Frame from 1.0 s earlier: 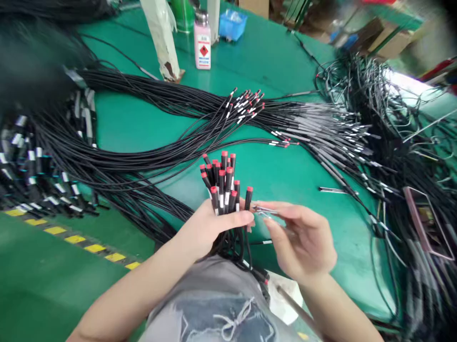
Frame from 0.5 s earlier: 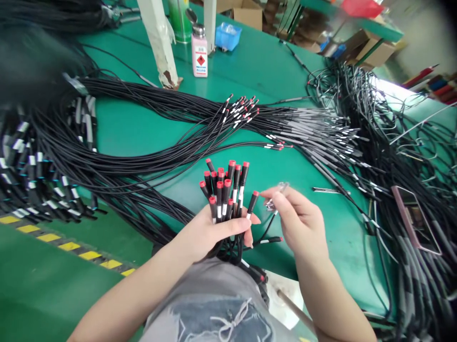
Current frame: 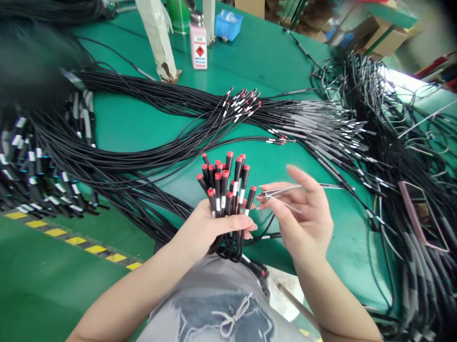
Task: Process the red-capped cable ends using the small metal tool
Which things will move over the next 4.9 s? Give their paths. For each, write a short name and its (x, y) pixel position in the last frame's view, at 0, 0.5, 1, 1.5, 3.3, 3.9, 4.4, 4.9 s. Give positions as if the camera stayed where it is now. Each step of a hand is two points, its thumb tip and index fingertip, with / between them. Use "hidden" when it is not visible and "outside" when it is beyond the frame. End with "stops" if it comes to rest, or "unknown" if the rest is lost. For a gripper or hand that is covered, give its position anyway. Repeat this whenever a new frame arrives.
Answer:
bundle of red-capped black cables: (226, 193) (223, 189) (222, 190) (223, 189) hidden hidden (199, 198) (210, 196)
small metal clippers: (275, 197) (265, 211) (261, 210) (263, 209) hidden hidden (251, 213) (256, 212)
left hand: (254, 220)/(249, 210) (249, 212)/(244, 209) stops
right hand: (271, 202)/(289, 173) (258, 220)/(277, 206) (255, 219)/(272, 206) (258, 217)/(278, 204) unknown

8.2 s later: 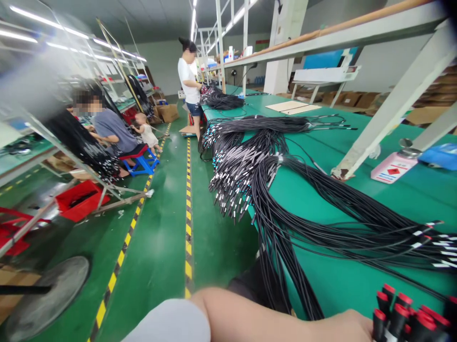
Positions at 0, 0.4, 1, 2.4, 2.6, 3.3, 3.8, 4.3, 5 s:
bundle of red-capped black cables: hidden hidden (395, 334) (408, 340) (407, 340) outside (400, 327) (392, 322) (404, 336)

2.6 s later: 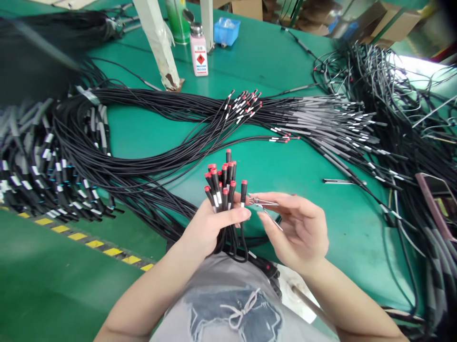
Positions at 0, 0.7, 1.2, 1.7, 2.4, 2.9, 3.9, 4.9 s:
bundle of red-capped black cables: (224, 193) (226, 194) (219, 189) (214, 191) (220, 194) (221, 194) (223, 194) (219, 191)
small metal clippers: (263, 205) (258, 209) (270, 194) (256, 209) (259, 204) (257, 207) (258, 210) (258, 202)
left hand: (252, 212)/(244, 203) (258, 218)/(244, 212) (247, 200)/(245, 199) (246, 199)/(242, 190) (247, 207)/(246, 209) (246, 208)/(247, 217) (249, 209)/(243, 205) (240, 197)/(238, 200)
right hand: (260, 217)/(277, 201) (258, 218)/(263, 209) (257, 206)/(261, 216) (248, 223)/(254, 235) (259, 216)/(269, 198) (257, 218)/(266, 202) (257, 220)/(268, 205) (244, 217)/(254, 229)

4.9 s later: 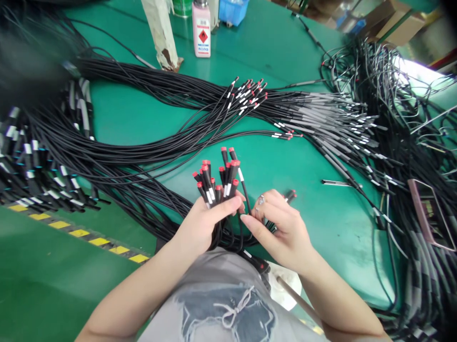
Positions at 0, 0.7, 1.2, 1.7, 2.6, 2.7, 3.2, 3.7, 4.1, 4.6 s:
bundle of red-capped black cables: (219, 188) (214, 191) (221, 194) (223, 197) (224, 195) (225, 195) (225, 196) (210, 186) (212, 189) (221, 193)
small metal clippers: (261, 202) (266, 211) (264, 205) (261, 208) (262, 211) (262, 210) (293, 193) (254, 206) (259, 216) (260, 207)
left hand: (243, 196)/(240, 199) (244, 204)/(243, 197) (248, 209)/(241, 211) (250, 212)/(242, 214) (256, 218)/(244, 205) (255, 216)/(245, 206) (253, 213)/(249, 205) (237, 192)/(239, 192) (241, 201)/(238, 201) (249, 209)/(242, 210)
right hand: (245, 218)/(255, 230) (259, 213)/(252, 199) (263, 219)/(281, 200) (263, 220)/(267, 212) (261, 225)/(274, 209) (262, 224)/(268, 213) (273, 205)/(267, 212) (243, 223)/(253, 235) (255, 213)/(248, 209) (258, 218)/(272, 202)

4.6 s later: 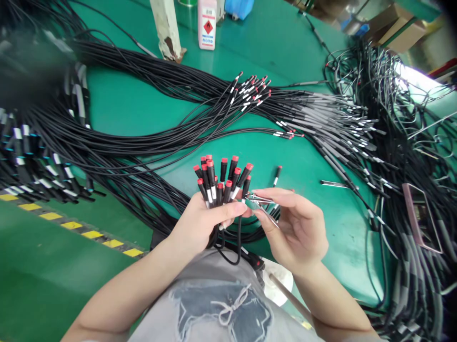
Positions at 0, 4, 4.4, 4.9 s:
small metal clippers: (261, 203) (341, 259) (327, 248) (288, 189)
left hand: (250, 205)/(242, 206) (237, 192)/(232, 187) (242, 198)/(238, 190) (251, 211)/(241, 205)
right hand: (257, 214)/(275, 198) (337, 225)/(315, 248) (335, 224)/(330, 246) (271, 191)/(261, 205)

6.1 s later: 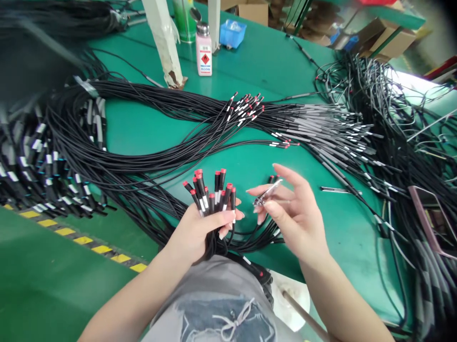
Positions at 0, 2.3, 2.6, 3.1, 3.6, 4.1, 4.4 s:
bundle of red-capped black cables: (212, 199) hidden hidden (158, 187) (193, 196) (190, 195) (201, 196)
small metal clippers: (266, 195) hidden hidden hidden (241, 210) (251, 208) (248, 208)

